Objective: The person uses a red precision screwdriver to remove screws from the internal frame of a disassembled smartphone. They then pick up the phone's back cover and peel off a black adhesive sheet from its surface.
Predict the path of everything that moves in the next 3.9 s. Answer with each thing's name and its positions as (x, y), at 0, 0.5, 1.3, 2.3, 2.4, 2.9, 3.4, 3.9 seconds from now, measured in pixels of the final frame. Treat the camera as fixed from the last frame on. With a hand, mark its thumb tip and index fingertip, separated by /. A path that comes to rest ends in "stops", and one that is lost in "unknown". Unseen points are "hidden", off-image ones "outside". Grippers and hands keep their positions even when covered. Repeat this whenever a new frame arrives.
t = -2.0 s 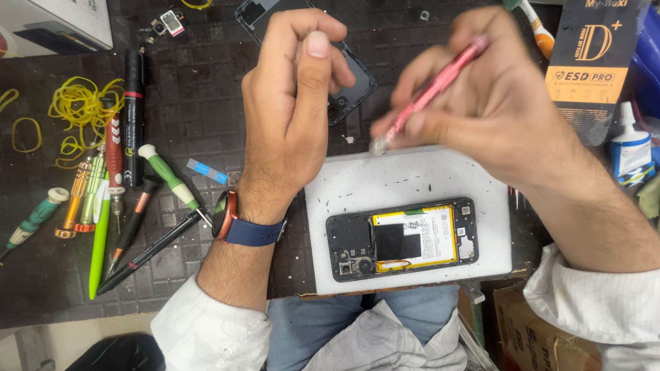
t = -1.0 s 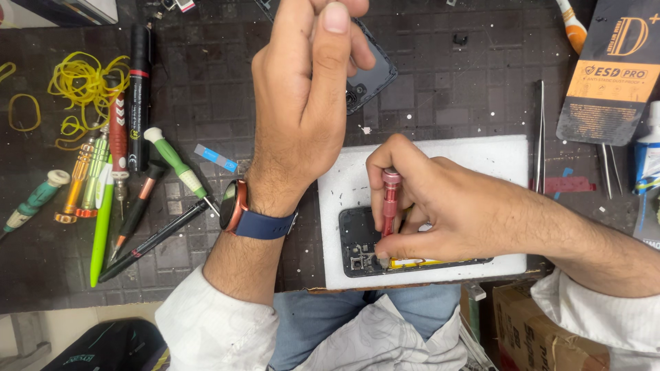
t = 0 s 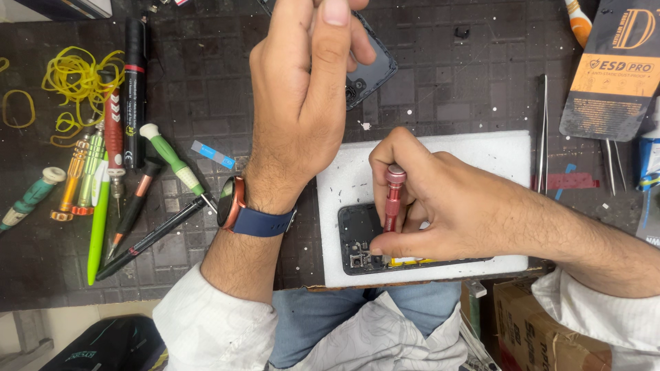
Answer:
left hand: (333, 12)/(358, 17) (332, 19)/(359, 18) (337, 11)/(352, 32) (337, 85)/(351, 81) (336, 84)/(349, 82) (344, 38)/(360, 33) (372, 4)/(383, 2) (367, 30)/(375, 25)
right hand: (376, 246)/(387, 183) (377, 248)/(385, 183) (380, 252)/(389, 190) (432, 362)/(436, 333) (438, 364)/(439, 330) (417, 332)/(415, 304) (425, 337)/(413, 306) (422, 335)/(403, 305)

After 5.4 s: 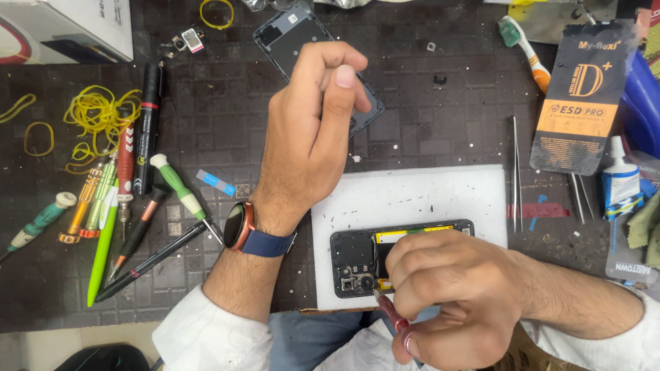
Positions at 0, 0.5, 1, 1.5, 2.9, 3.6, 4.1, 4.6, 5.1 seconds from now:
red precision screwdriver: (396, 319) (399, 333) (400, 321) hidden (407, 311) hidden hidden hidden hidden
left hand: (346, 70)/(357, 69) (347, 74)/(351, 64) (318, 66)/(329, 53) (245, 50)/(269, 32) (164, 48)/(197, 38) (176, 50)/(209, 44) (187, 47)/(214, 35) (196, 51)/(224, 48) (200, 49)/(231, 56)
right hand: (387, 346)/(418, 335) (401, 344)/(426, 339) (384, 331)/(419, 347) (406, 338)/(375, 351) (412, 327)/(372, 358) (403, 295)/(385, 281) (405, 294)/(394, 276) (405, 296)/(393, 285) (407, 300)/(396, 296)

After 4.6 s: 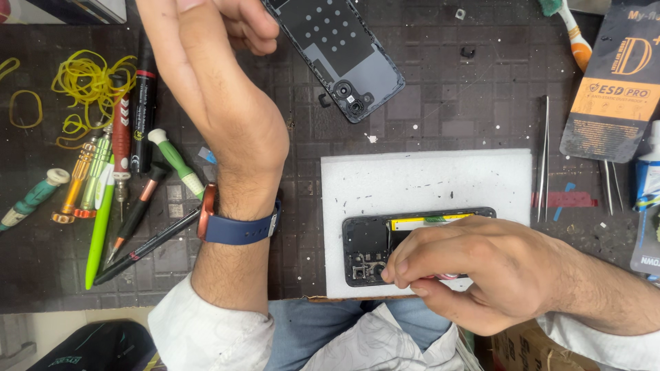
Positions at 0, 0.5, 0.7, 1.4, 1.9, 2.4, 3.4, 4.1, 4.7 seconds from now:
red precision screwdriver: hidden hidden hidden (423, 311) (420, 310) (423, 321) (403, 336) (405, 334) (415, 324)
left hand: (198, 2)/(232, 0) outside/(241, 11) outside/(244, 11) outside/(249, 14) outside/(248, 9) outside outside stops
right hand: (422, 288)/(411, 277) (423, 292)/(412, 288) (417, 293)/(410, 284) (408, 332)/(435, 343) (409, 338)/(445, 346) (422, 338)/(448, 333) (403, 343)/(423, 355) (401, 334)/(429, 362) (399, 341)/(429, 355)

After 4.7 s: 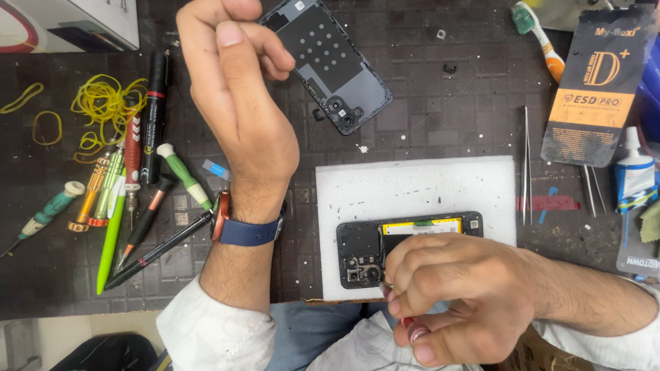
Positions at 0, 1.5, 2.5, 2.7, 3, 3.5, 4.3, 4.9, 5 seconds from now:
red precision screwdriver: (406, 319) (405, 339) outside outside outside (574, 236) (504, 54) (516, 56) (516, 56)
dark phone back cover: (326, 64) (326, 64) (326, 64) (326, 64) (326, 64) (326, 64) (330, 3) (351, 34) (350, 37)
left hand: (223, 29)/(254, 27) (254, 26)/(270, 27) (321, 45)/(322, 40) (332, 49)/(329, 43) (332, 51)/(330, 41) (378, 106)/(352, 42) (365, 50)/(359, 27) (411, 103)/(401, 80) (408, 104)/(400, 84)
right hand: (392, 337)/(418, 347) (400, 347)/(412, 353) (391, 329)/(400, 337) (392, 326)/(403, 330) (387, 346)/(399, 330) (450, 200)/(506, 173) (464, 74)/(490, 71) (354, 266)/(338, 205) (348, 270)/(324, 208)

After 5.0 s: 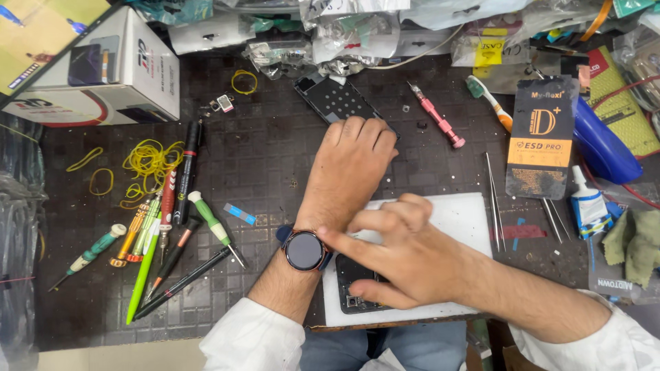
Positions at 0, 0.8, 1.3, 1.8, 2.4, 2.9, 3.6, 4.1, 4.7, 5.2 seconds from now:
dark phone back cover: (344, 110) (345, 110) (344, 97) (257, 112) (285, 118) (312, 211) (426, 162) (421, 173) (418, 169) (415, 174)
left hand: (394, 155)/(385, 141) (391, 155)/(386, 135) (384, 124)/(377, 109) (195, 117)/(202, 111) (197, 104)/(217, 90) (268, 138)/(302, 147) (378, 140)/(377, 140) (372, 144)/(369, 150) (358, 141)/(350, 152) (237, 113)/(246, 130)
right hand: (352, 289)/(330, 234) (363, 257)/(340, 226) (417, 157)/(414, 142) (420, 153)/(416, 140) (417, 158)/(413, 147) (401, 211)/(384, 193) (446, 171)/(456, 173) (443, 183)/(450, 174) (446, 177)/(464, 179) (446, 181)/(463, 180)

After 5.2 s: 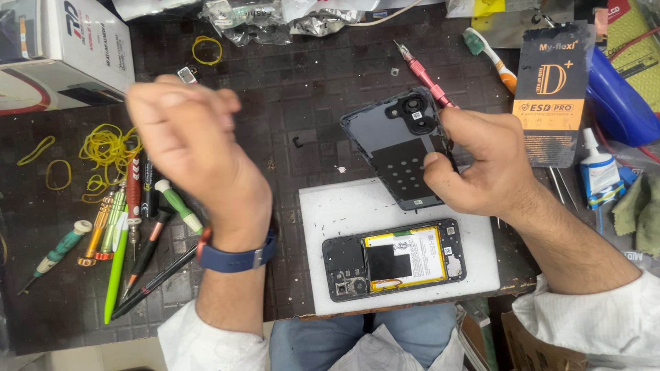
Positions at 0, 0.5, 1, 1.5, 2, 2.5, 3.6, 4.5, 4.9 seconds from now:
dark phone back cover: (400, 149) (411, 133) (412, 128) (416, 132) (410, 132) (422, 145) (430, 135) (425, 142) (421, 142)
left hand: (184, 91)/(198, 111) (244, 78)/(251, 85) (373, 121)/(370, 121) (373, 128)/(375, 121) (366, 129)/(368, 122) (381, 147)/(373, 161) (401, 154)/(394, 161) (386, 168)/(383, 169) (384, 163)/(378, 170)
right hand: (436, 154)/(455, 152) (442, 138)/(456, 140) (443, 136)/(462, 143) (438, 140)/(448, 139) (434, 139)/(444, 139) (453, 151)/(438, 138) (464, 141)/(444, 116) (459, 148)/(436, 126) (455, 148)/(434, 133)

